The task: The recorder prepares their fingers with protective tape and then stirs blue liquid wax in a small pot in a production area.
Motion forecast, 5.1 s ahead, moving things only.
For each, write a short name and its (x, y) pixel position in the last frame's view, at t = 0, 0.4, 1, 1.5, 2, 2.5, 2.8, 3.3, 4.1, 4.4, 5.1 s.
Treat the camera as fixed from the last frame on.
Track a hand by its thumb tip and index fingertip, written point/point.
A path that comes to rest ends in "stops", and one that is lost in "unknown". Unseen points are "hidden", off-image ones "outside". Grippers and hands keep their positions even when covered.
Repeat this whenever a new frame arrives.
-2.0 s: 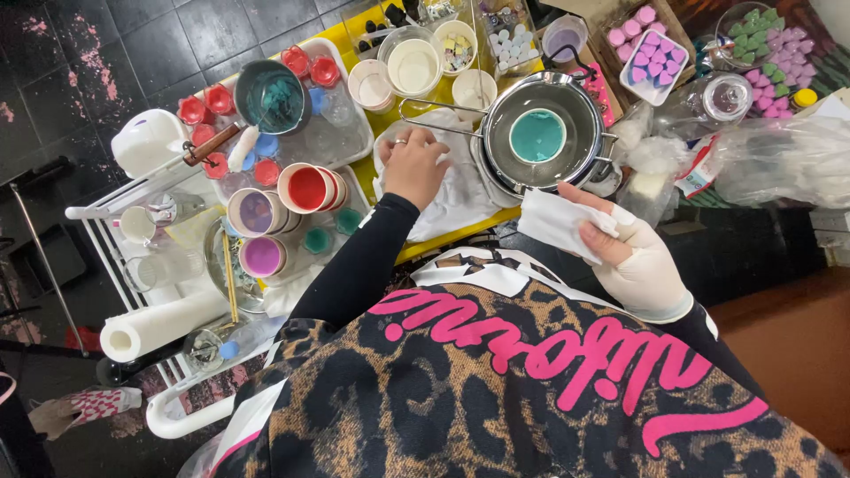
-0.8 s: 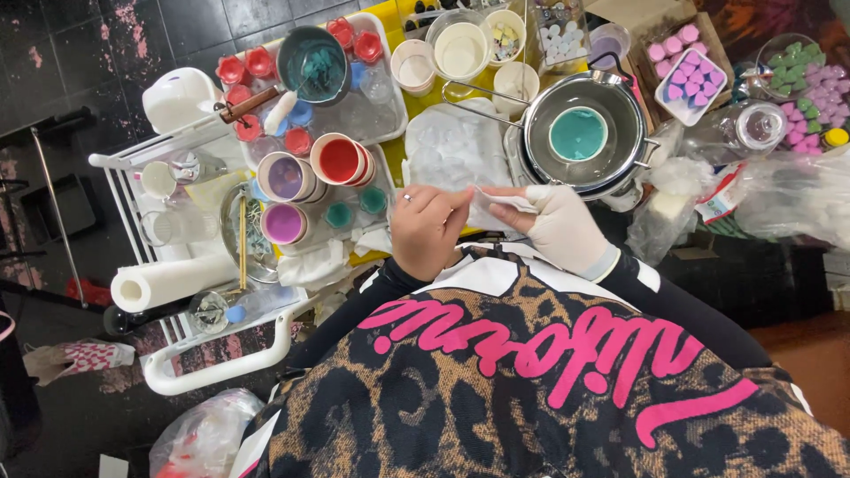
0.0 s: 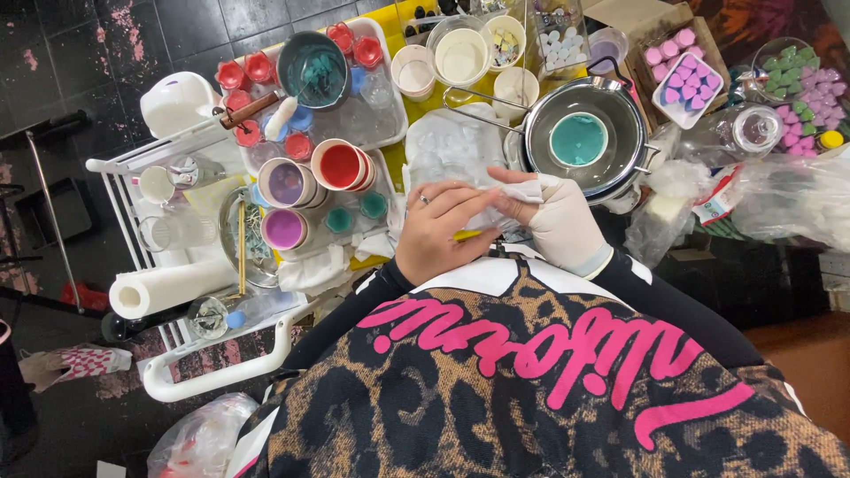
white paper towel: (505, 202) (528, 184) (507, 218) (498, 213) (508, 218) (483, 223) (489, 220) (488, 242) (581, 223) (581, 223) (542, 227)
small clear plastic cup: (491, 215) (484, 205) (483, 211) (475, 213) (470, 224) (476, 218) (470, 217) (471, 232) hidden hidden hidden
left hand: (496, 234)/(493, 194) (491, 221)/(480, 184) (481, 229)/(480, 193) (479, 229)/(471, 199) (464, 224)/(471, 214) (470, 228)/(471, 202) (469, 235)/(467, 206) (469, 244)/(468, 219) (480, 175)/(474, 171) (468, 165)/(469, 166) (449, 186)/(449, 179)
right hand: (500, 202)/(491, 183) (524, 189)/(533, 154) (520, 220)/(516, 212) (498, 230)/(485, 187) (521, 233)/(515, 218) (502, 234)/(476, 217) (502, 232)/(481, 222) (511, 250)/(483, 236) (603, 242)/(594, 212) (604, 242)/(593, 215) (566, 250)/(555, 203)

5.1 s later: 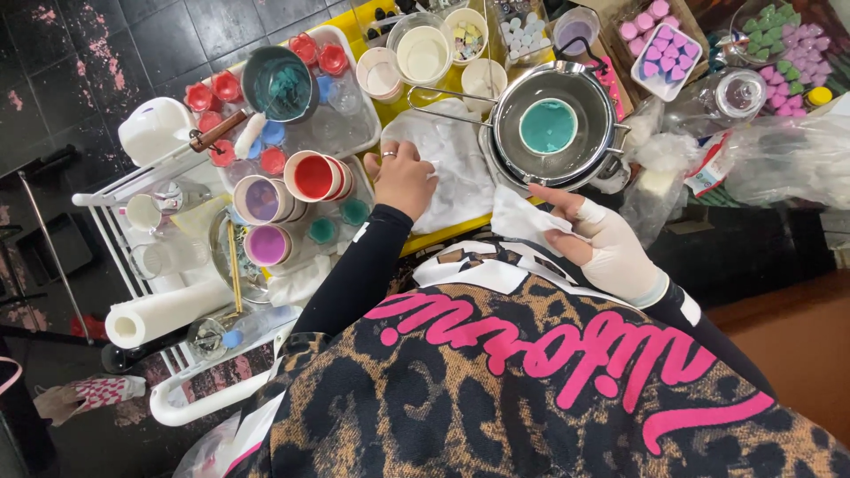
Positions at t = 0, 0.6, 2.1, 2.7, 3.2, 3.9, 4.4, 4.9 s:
white paper towel: (522, 218) (518, 218) (445, 210) (466, 225) (464, 219) (466, 206) (459, 227) (480, 227)
small clear plastic cup: hidden hidden hidden (450, 208) (439, 204) (433, 202) (438, 208) (454, 235)
left hand: (432, 183)/(431, 177) (427, 175)/(432, 177) (423, 205)/(439, 196) (443, 218)/(444, 197) (436, 212)/(433, 193) (442, 224)/(430, 205) (434, 223)/(425, 211) (441, 244)/(444, 221)
right hand: (548, 239)/(534, 192) (541, 238)/(526, 195) (449, 231)/(432, 189) (453, 238)/(455, 220) (461, 225)/(439, 201) (461, 227)/(450, 211) (464, 229)/(446, 207) (470, 245)/(473, 242)

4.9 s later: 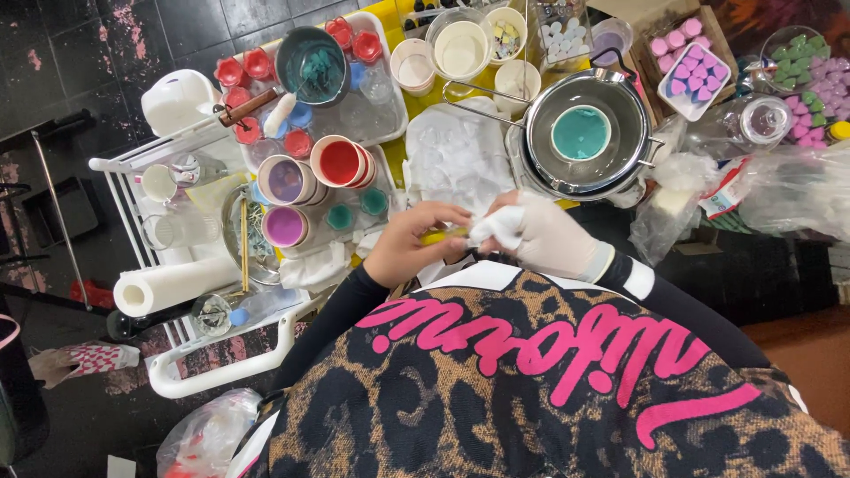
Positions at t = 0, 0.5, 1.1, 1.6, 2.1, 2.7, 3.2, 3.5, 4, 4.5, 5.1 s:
white paper towel: (498, 227) (568, 199) (565, 202) (553, 203) (486, 195) (462, 202) (481, 206) (509, 211) (496, 224) (499, 227) (505, 200)
small clear plastic cup: hidden hidden hidden hidden (463, 175) (455, 198) (481, 212) (477, 213) (475, 214) (477, 214) (474, 206)
left hand: (458, 242)/(462, 219) (453, 176)/(449, 170) (416, 173)/(420, 163) (414, 173)/(419, 170) (452, 195)/(455, 194) (441, 207)/(449, 201) (489, 235)/(456, 201) (476, 230)/(444, 177) (477, 235)/(455, 189) (480, 234)/(461, 201) (474, 224)/(458, 194)
right hand: (487, 245)/(490, 241) (548, 221)/(545, 205) (548, 223)/(543, 208) (534, 223)/(532, 214) (488, 210)/(475, 173) (478, 209)/(457, 200) (495, 200)/(471, 197) (505, 206)/(499, 195) (484, 232)/(488, 221) (497, 230)/(488, 220) (494, 217)/(483, 188)

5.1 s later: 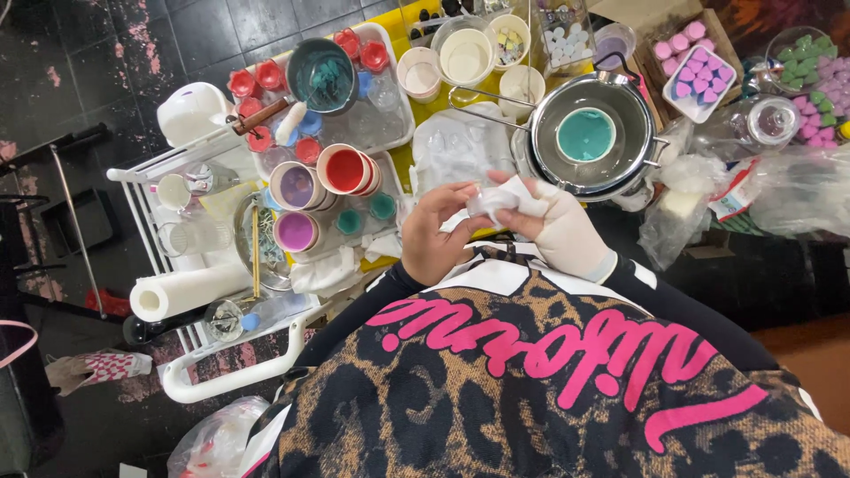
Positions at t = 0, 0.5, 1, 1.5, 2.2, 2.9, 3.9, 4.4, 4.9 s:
white paper towel: (511, 199) (501, 192) (485, 203) (500, 217) (495, 209) (524, 206) (575, 219) (566, 221) (568, 216)
small clear plastic cup: (481, 206) (479, 206) (477, 206) (476, 206) (473, 204) (450, 197) hidden hidden hidden
left hand: (481, 223)/(465, 194) (489, 221)/(466, 201) (484, 220)/(462, 199) (480, 225)/(453, 189) (479, 224)/(452, 194) (458, 209)/(449, 185) (445, 189)/(436, 189) (443, 190)/(435, 188) (444, 182)/(439, 183)
right hand: (501, 216)/(490, 188) (508, 202)/(499, 185) (493, 221)/(482, 177) (501, 233)/(497, 209) (492, 227)/(484, 193) (517, 223)/(498, 208) (565, 232)/(543, 216) (554, 230)/(529, 217) (554, 226)/(531, 212)

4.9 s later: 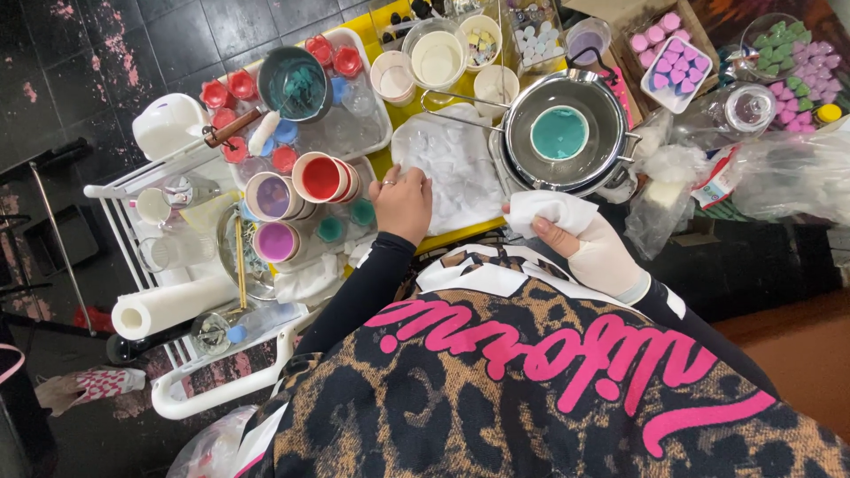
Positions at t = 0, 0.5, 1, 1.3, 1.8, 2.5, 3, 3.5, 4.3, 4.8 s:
white paper towel: (549, 212) (505, 201) (490, 192) (484, 181) (493, 201) (485, 219) (484, 209) (473, 219) (536, 198) (541, 207)
small clear plastic cup: hidden (409, 201) (457, 211) (461, 202) (466, 217) (463, 217) (459, 216) (457, 213) (407, 177) hidden
left hand: (427, 182)/(422, 183) (419, 192)/(414, 193) (448, 214)/(440, 210) (457, 215)/(447, 214) (482, 229)/(460, 200) (467, 237)/(460, 201) (470, 234)/(459, 201) (462, 230)/(452, 201) (418, 190)/(406, 173) (427, 188)/(416, 173)
right hand: (535, 222)/(512, 209) (498, 217)/(483, 204) (471, 212)/(460, 196) (476, 202)/(459, 184) (478, 208)/(470, 204) (485, 234)/(475, 218) (490, 224)/(469, 220) (492, 234)/(482, 222) (544, 209)/(528, 204) (547, 221)/(528, 211)

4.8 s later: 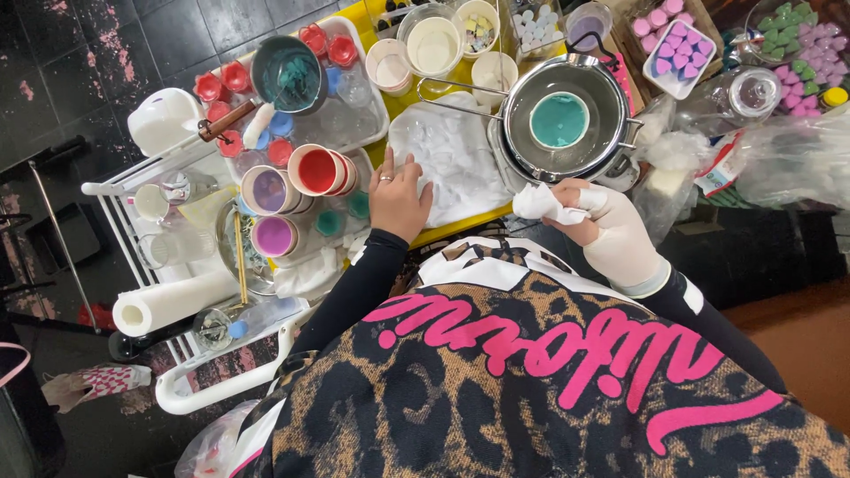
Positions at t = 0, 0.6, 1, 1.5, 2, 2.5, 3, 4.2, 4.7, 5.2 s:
white paper towel: (543, 203) (542, 203) (543, 205) (546, 207) (508, 192) (473, 195) (480, 203) (492, 213) (481, 219) (486, 217)
small clear plastic cup: hidden hidden hidden hidden (426, 198) (463, 206) (466, 213) stops
left hand: (429, 184)/(417, 170) (426, 184)/(424, 181) (434, 186)/(428, 180) (449, 174)/(447, 177) (442, 193)/(437, 190) (461, 221)/(448, 198) (471, 230)/(450, 208) (471, 238)/(465, 207) (466, 232)/(464, 202) (468, 229)/(468, 204)
right hand: (550, 217)/(530, 207) (548, 219)/(531, 207) (548, 220)/(533, 208) (553, 222)/(539, 207) (510, 218)/(488, 196) (478, 211)/(468, 223) (479, 215)/(465, 221) (489, 228)/(476, 221) (498, 239)/(487, 221) (504, 236)/(482, 215)

